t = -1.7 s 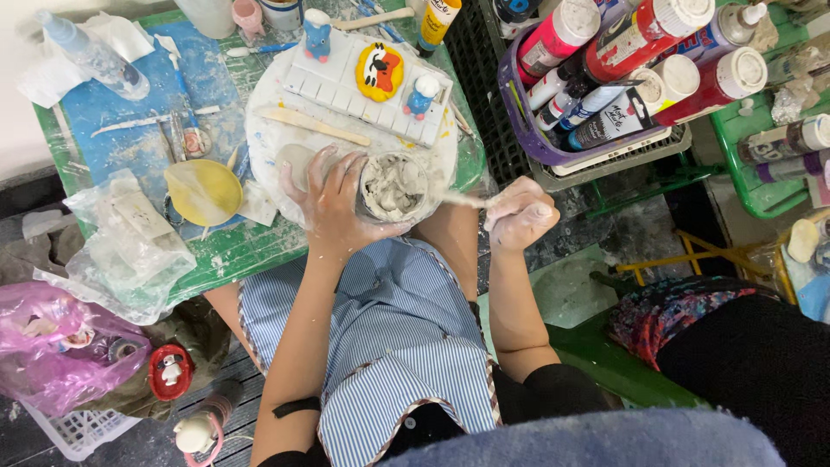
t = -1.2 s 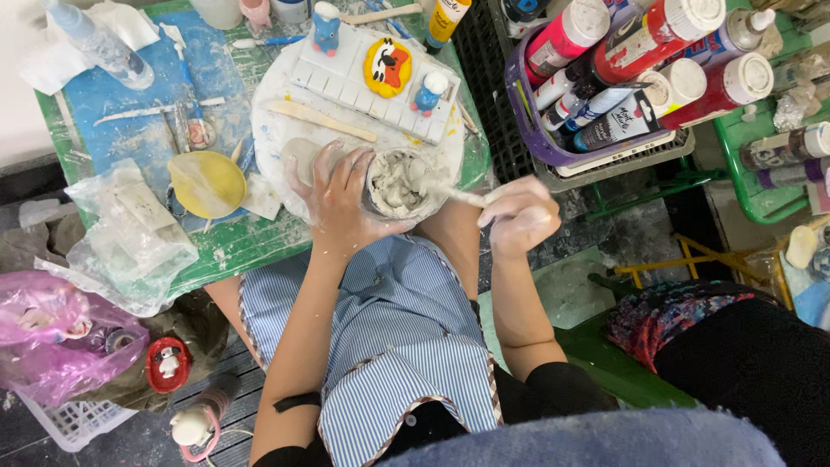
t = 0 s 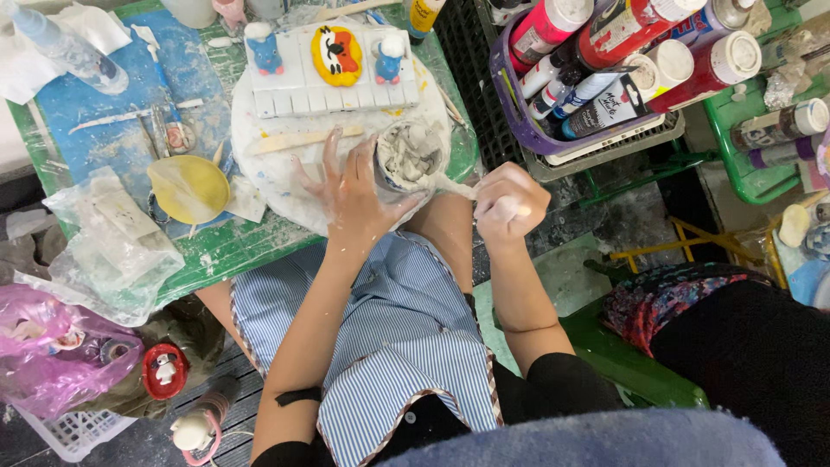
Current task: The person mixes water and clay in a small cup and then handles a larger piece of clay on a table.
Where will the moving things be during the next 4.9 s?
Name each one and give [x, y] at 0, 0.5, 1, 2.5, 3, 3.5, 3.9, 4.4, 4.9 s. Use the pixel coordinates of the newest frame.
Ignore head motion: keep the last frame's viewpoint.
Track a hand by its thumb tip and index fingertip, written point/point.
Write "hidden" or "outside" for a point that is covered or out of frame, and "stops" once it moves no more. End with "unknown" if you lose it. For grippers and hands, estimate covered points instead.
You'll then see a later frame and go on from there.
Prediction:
small cup of wet clay: [410, 157] [412, 154] [413, 156] [400, 167] [399, 168] [407, 161] [403, 165] [404, 170] [398, 172]
clay-coated wooden stirring stick: [464, 192] [456, 190] [484, 158] [476, 170] [480, 164] [480, 163] [523, 165] [456, 150] [502, 152]
left hand: [424, 199]/[371, 135] [421, 198]/[373, 138] [423, 197]/[374, 138] [402, 212]/[367, 139] [407, 214]/[359, 142] [410, 204]/[368, 144] [408, 208]/[365, 143] [410, 210]/[367, 142] [403, 212]/[360, 150]
right hand: [508, 192]/[483, 204] [488, 185]/[474, 201] [576, 159]/[532, 163] [551, 163]/[520, 182] [559, 155]/[519, 171] [544, 147]/[517, 166] [603, 157]/[571, 170] [499, 153]/[487, 152] [552, 148]/[537, 143]

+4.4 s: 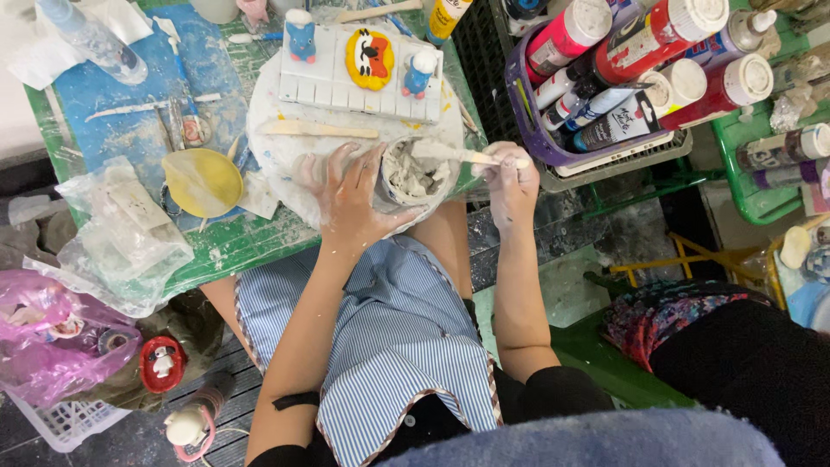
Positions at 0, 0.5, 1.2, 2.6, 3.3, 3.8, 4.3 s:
clay-coated wooden stirring stick: [467, 156] [512, 159] [460, 134] [459, 150] [410, 151] [417, 169] [444, 156]
right hand: [509, 159]/[497, 158] [561, 156]/[546, 152] [481, 113]/[466, 128] [499, 146]/[472, 145] [462, 112]/[434, 140] [446, 142]/[433, 172] [477, 129]/[464, 158]

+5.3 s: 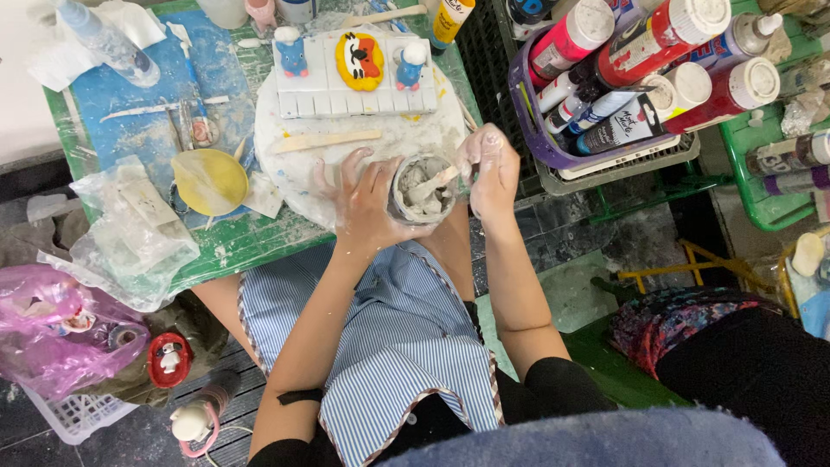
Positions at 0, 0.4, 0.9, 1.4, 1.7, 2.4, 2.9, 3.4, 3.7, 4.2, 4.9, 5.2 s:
small cup of wet clay: [423, 189] [416, 194] [413, 199] [414, 198] [413, 198] [410, 196] [405, 201] [405, 201] [405, 200] [407, 198] [419, 194] [419, 196]
clay-coated wooden stirring stick: [441, 179] [430, 175] [441, 170] [451, 182] [449, 178] [445, 195] [439, 192] [444, 160] [454, 169] [460, 163] [469, 156] [469, 159]
smooth lump of grey clay: [315, 169] [315, 169] [315, 169] [315, 169] [315, 169] [315, 169] [315, 169] [315, 169] [315, 169] [323, 176] [333, 186] [328, 192]
left hand: [429, 224]/[398, 161] [424, 231]/[392, 164] [416, 240]/[388, 168] [417, 238]/[388, 165] [415, 241]/[387, 165] [414, 239]/[386, 167] [414, 239]/[390, 166] [404, 243]/[386, 166] [406, 243]/[387, 166] [406, 247]/[369, 165] [370, 202]/[301, 159] [361, 208]/[294, 166]
right hand: [496, 135]/[474, 160] [464, 135]/[450, 161] [483, 129]/[466, 150] [499, 166]/[481, 171] [472, 139]/[458, 161] [475, 184]/[465, 189] [431, 188]/[432, 184] [443, 131]/[443, 146] [463, 136]/[453, 162] [465, 140]/[453, 160] [424, 229]/[464, 180] [402, 230]/[447, 169]

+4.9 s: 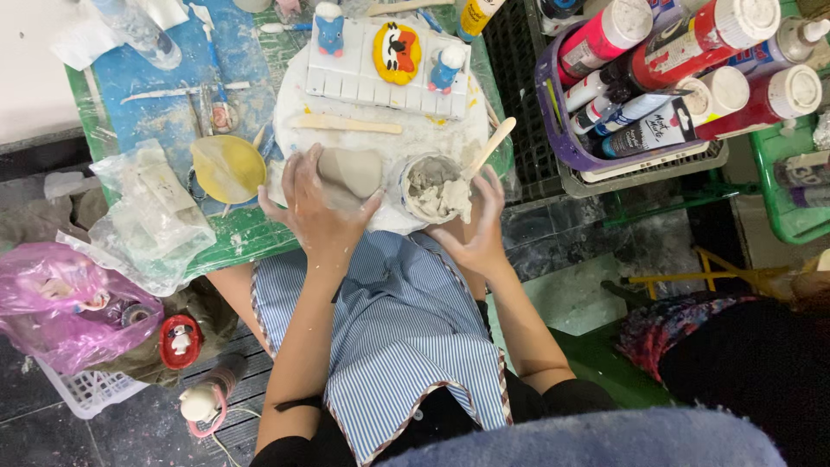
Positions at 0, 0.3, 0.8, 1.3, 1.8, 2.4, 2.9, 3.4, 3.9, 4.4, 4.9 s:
small cup of wet clay: [434, 189] [434, 191] [429, 194] [440, 190] [445, 182] [427, 162] [401, 133] [386, 138] [354, 138] [338, 171] [419, 140]
clay-coated wooden stirring stick: [486, 152] [487, 155] [486, 158] [494, 148] [492, 133] [475, 99] [446, 59] [413, 63] [374, 52] [347, 104] [465, 70]
smooth lump of grey clay: [348, 178] [342, 183] [332, 183] [336, 188] [333, 187] [281, 139] [298, 157] [263, 144] [275, 173] [254, 172] [280, 149]
left hand: [384, 195]/[316, 150] [374, 201]/[309, 156] [365, 206]/[300, 147] [363, 219]/[315, 154] [366, 211]/[310, 157] [305, 166]/[233, 95] [324, 187]/[244, 104] [293, 174]/[225, 99] [305, 199]/[240, 131] [293, 196]/[247, 138] [321, 168]/[267, 111]
right hand: [437, 225]/[480, 176] [415, 225]/[464, 164] [408, 227]/[457, 165] [424, 224]/[470, 155] [424, 216]/[475, 152] [405, 204]/[447, 126] [384, 184]/[423, 99] [378, 187]/[405, 100] [355, 192]/[373, 99] [341, 219]/[341, 129] [401, 189]/[438, 105]

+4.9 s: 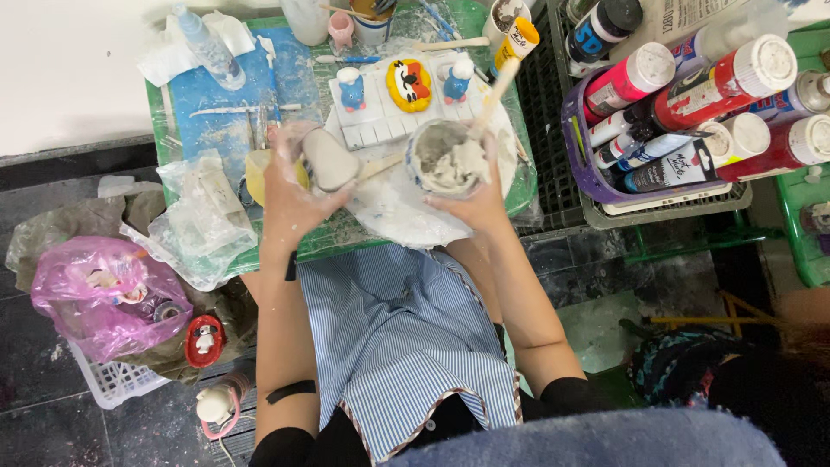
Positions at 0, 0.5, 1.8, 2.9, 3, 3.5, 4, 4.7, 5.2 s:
small cup of wet clay: [449, 160] [487, 157] [396, 201] [392, 195] [391, 196] [387, 207] [383, 198] [380, 198] [356, 193]
clay-coated wooden stirring stick: [494, 99] [543, 113] [457, 167] [411, 160] [404, 152] [412, 127] [455, 152] [413, 167] [395, 153]
smooth lump of grey clay: [328, 160] [452, 205] [434, 214] stops
left hand: [354, 180]/[312, 125] [454, 243]/[429, 165] [419, 231]/[392, 178] [416, 226]/[381, 173] [413, 228]/[380, 173] [404, 242]/[370, 175] [406, 231]/[364, 166] [401, 229]/[362, 165] [388, 219]/[339, 162]
right hand: [426, 204]/[466, 129] [455, 190]/[512, 130] [468, 153]/[455, 163] [404, 143]/[405, 147] [397, 135]/[397, 139] [412, 103]/[405, 112] [479, 133]/[471, 142] [420, 143]/[417, 157] [437, 190]/[447, 152]

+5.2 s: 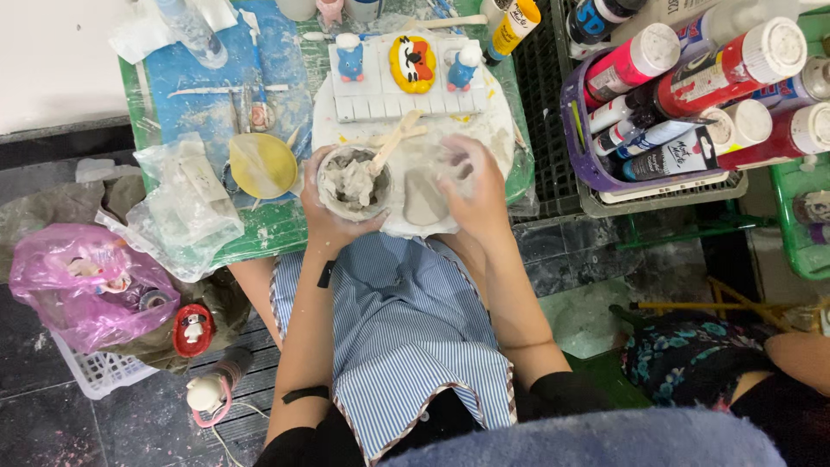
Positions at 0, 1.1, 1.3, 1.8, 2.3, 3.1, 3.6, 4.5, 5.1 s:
small cup of wet clay: [353, 183] [402, 187] [440, 175] [431, 178] stops
clay-coated wooden stirring stick: [393, 141] [458, 150] [493, 137] [481, 138] stops
smooth lump of grey clay: [424, 197] [554, 164] [574, 170] [562, 189] [478, 233] [329, 124] [343, 92] [350, 96] [367, 179]
left hand: [386, 210]/[334, 151] [427, 219]/[383, 155] [457, 210]/[422, 143] [440, 230]/[399, 147] [419, 251]/[414, 184] [279, 106]/[310, 92] [311, 82]/[305, 63] [313, 87]/[314, 69] [331, 166]/[342, 147]
right hand: [437, 180]/[447, 140] [586, 174]/[534, 139] [607, 181]/[562, 141] [592, 188]/[550, 153] [427, 266]/[468, 191] [540, 199]/[560, 171] [514, 184]/[529, 161] [496, 185]/[503, 169] [402, 212]/[484, 147]

